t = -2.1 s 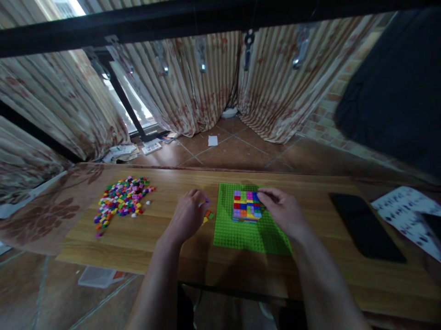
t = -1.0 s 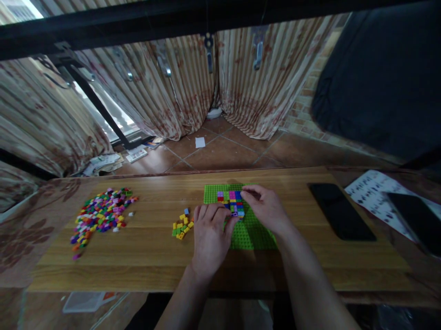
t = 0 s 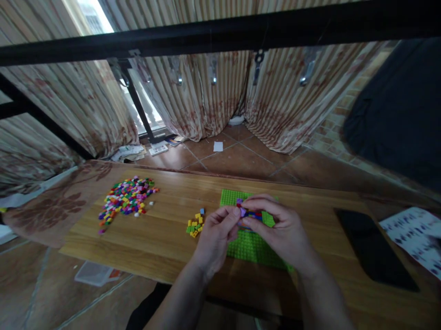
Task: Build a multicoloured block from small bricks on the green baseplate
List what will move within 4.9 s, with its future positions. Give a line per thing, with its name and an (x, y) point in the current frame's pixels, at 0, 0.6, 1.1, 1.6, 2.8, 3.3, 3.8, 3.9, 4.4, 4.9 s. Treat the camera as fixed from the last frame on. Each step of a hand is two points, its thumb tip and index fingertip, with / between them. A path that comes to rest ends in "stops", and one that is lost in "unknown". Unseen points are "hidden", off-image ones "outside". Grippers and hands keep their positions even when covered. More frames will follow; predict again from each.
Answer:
small purple brick: (243, 212) (243, 220) (250, 225) (253, 221) hidden hidden hidden hidden (251, 225) (251, 225)
left hand: (241, 209)/(240, 220) (243, 216)/(241, 227) (252, 228)/(253, 234) (254, 221)/(254, 228) (251, 222)/(253, 225) (250, 220)/(248, 222) (248, 219)/(247, 216) (249, 219)/(246, 216) (215, 206)/(218, 204) (192, 213)/(200, 208)
right hand: (245, 218)/(240, 209) (239, 223)/(242, 226) (271, 200)/(267, 203) (260, 205)/(255, 204) (260, 205)/(255, 204) (260, 206)/(255, 204) (252, 214)/(252, 202) (253, 215)/(253, 202) (257, 207)/(255, 201) (253, 204)/(249, 201)

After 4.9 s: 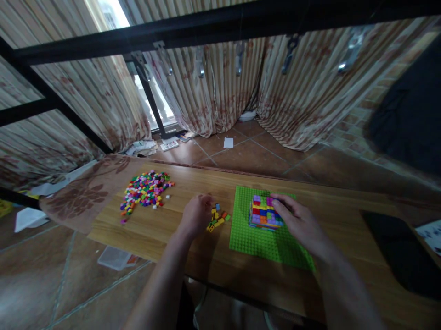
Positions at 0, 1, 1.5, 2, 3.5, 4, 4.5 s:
small yellow brick: hidden hidden hidden hidden (244, 205) (250, 207) (257, 206)
left hand: (208, 207)/(215, 203) (214, 208)/(218, 209) (200, 227)/(204, 223) (203, 220)/(205, 221) (242, 209)/(249, 206) (249, 209)/(254, 210) (255, 207)/(261, 210)

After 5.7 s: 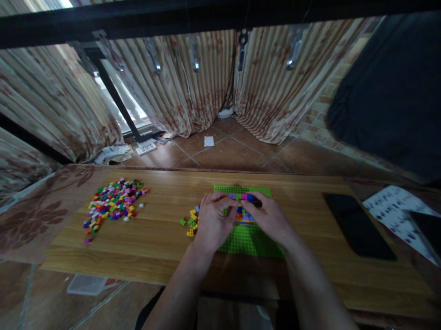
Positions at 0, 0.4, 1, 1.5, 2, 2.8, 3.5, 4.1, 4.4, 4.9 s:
left hand: (234, 206)/(240, 207) (235, 206)/(240, 208) (215, 198)/(221, 194) (188, 209)/(195, 208) (192, 214)/(196, 214) (189, 203)/(193, 204) (233, 211)/(237, 208) (235, 205)/(240, 208) (235, 206)/(241, 210) (233, 209)/(236, 209)
right hand: (242, 201)/(242, 196) (242, 202)/(241, 195) (249, 193)/(246, 195) (254, 189)/(249, 192) (252, 191)/(248, 192) (252, 190)/(248, 191) (252, 190)/(250, 188) (238, 208)/(235, 202) (239, 206)/(236, 209) (242, 206)/(238, 208)

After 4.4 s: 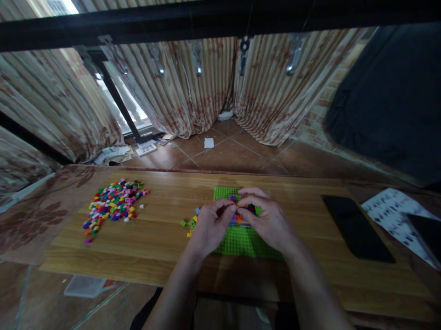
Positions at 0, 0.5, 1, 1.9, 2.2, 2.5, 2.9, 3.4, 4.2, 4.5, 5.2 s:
small green brick: hidden hidden hidden hidden hidden hidden hidden hidden (226, 212) (240, 213) (239, 214)
left hand: (236, 208)/(241, 212) (233, 211)/(236, 210) (235, 211)/(237, 212) (234, 211)/(238, 212) (219, 205)/(225, 207) (199, 207)/(203, 207) (188, 218)/(195, 219) (184, 227)/(192, 225) (224, 216)/(227, 215) (239, 215)/(243, 211) (238, 216)/(239, 216)
right hand: (239, 207)/(236, 211) (243, 208)/(239, 210) (242, 200)/(244, 190) (239, 204)/(240, 195) (257, 190)/(254, 192) (258, 190)/(254, 192) (254, 194)/(252, 194) (251, 195)/(250, 195) stops

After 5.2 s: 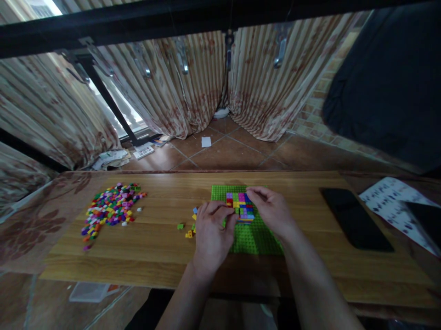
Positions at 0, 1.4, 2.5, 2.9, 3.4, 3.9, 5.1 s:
left hand: (235, 214)/(236, 214) (233, 214)/(233, 211) (225, 205)/(230, 201) (226, 204)/(229, 201) (227, 204)/(231, 204) (212, 202)/(216, 200) (204, 213)/(209, 212)
right hand: (247, 191)/(244, 192) (246, 191)/(244, 193) (246, 193)/(244, 192) (245, 193)/(243, 193) (232, 196)/(240, 187) (235, 194)/(239, 187) (246, 187)/(246, 186)

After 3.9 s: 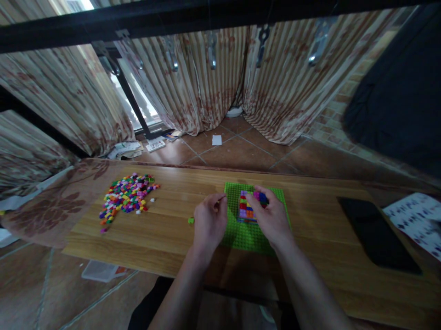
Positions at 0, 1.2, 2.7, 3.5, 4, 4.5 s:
small green brick: hidden (219, 206) hidden (244, 202) stops
left hand: (225, 200)/(229, 197) (217, 209)/(221, 209) (243, 204)/(244, 207) (234, 199)/(235, 206) (196, 207)/(202, 205) (200, 218)/(207, 217)
right hand: (249, 193)/(253, 187) (262, 187)/(260, 187) (246, 199)/(248, 190) (253, 192)/(252, 188) (265, 187)/(262, 187) (260, 190)/(259, 188)

